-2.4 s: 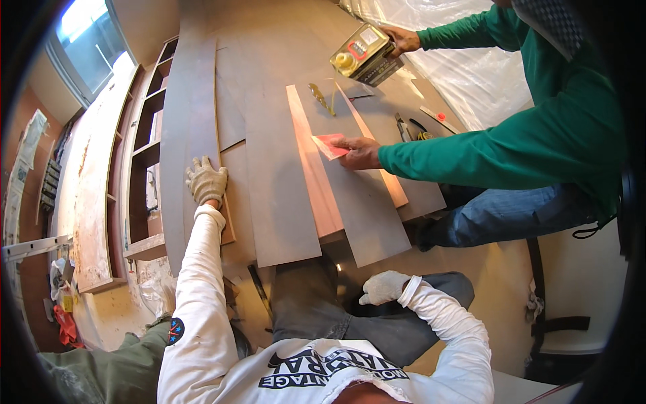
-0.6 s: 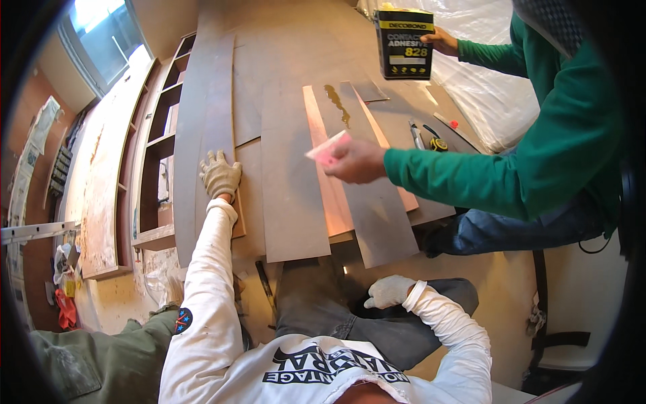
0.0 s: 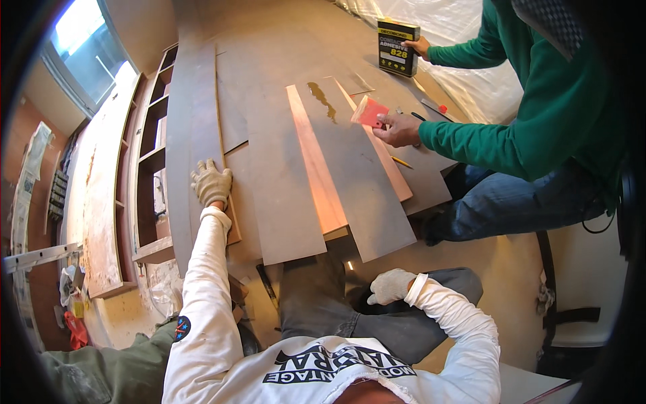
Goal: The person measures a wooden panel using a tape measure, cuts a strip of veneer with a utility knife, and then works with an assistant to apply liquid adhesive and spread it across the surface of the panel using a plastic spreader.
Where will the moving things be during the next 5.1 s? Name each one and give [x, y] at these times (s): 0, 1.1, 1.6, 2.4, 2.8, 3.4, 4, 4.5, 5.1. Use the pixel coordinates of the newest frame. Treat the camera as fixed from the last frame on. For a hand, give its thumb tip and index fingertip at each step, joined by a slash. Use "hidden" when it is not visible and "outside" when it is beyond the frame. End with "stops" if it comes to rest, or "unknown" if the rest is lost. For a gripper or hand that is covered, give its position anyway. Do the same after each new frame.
left hand: [227, 171]/[209, 160] [249, 160]/[241, 150] [248, 168]/[245, 158] stops

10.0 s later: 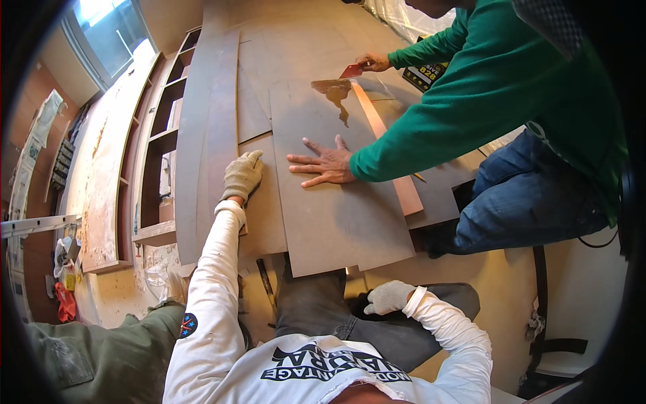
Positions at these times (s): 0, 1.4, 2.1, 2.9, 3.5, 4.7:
narrower gray laminate strip: [367, 187] [364, 191] [366, 185] [375, 192] [372, 169] [383, 172]
right hand: [368, 312]/[377, 305] [393, 224]/[411, 205] [400, 229]/[412, 209] [406, 229]/[414, 211] [420, 225]/[433, 209] [417, 217]/[423, 204]

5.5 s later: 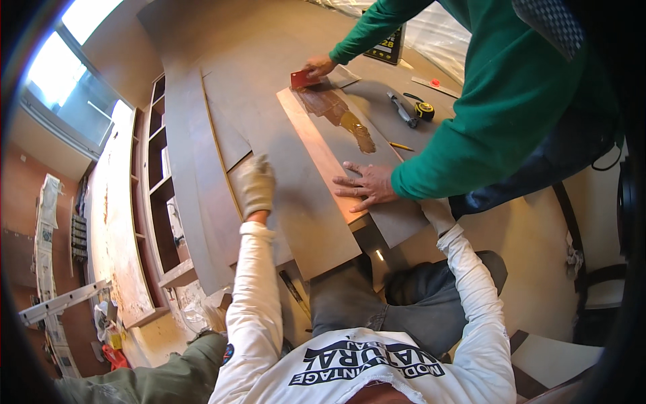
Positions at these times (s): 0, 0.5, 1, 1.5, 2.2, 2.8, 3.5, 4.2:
gray rectangular laminate sheet: [290, 186] [290, 186] [302, 184] [305, 188] [299, 190] [301, 186] [307, 186] [312, 185]
left hand: [265, 163]/[263, 155] [235, 189]/[225, 186] [294, 172]/[271, 155] [305, 170]/[279, 159] [288, 174]/[268, 167] [289, 174]/[266, 163] [295, 174]/[276, 169] [293, 169]/[272, 167]
right hand: [411, 192]/[417, 173] [417, 191]/[419, 173] [416, 189]/[416, 172] [420, 194]/[418, 178] [410, 255]/[417, 250] [402, 233]/[389, 237] [401, 230]/[392, 235] [395, 230]/[389, 238]

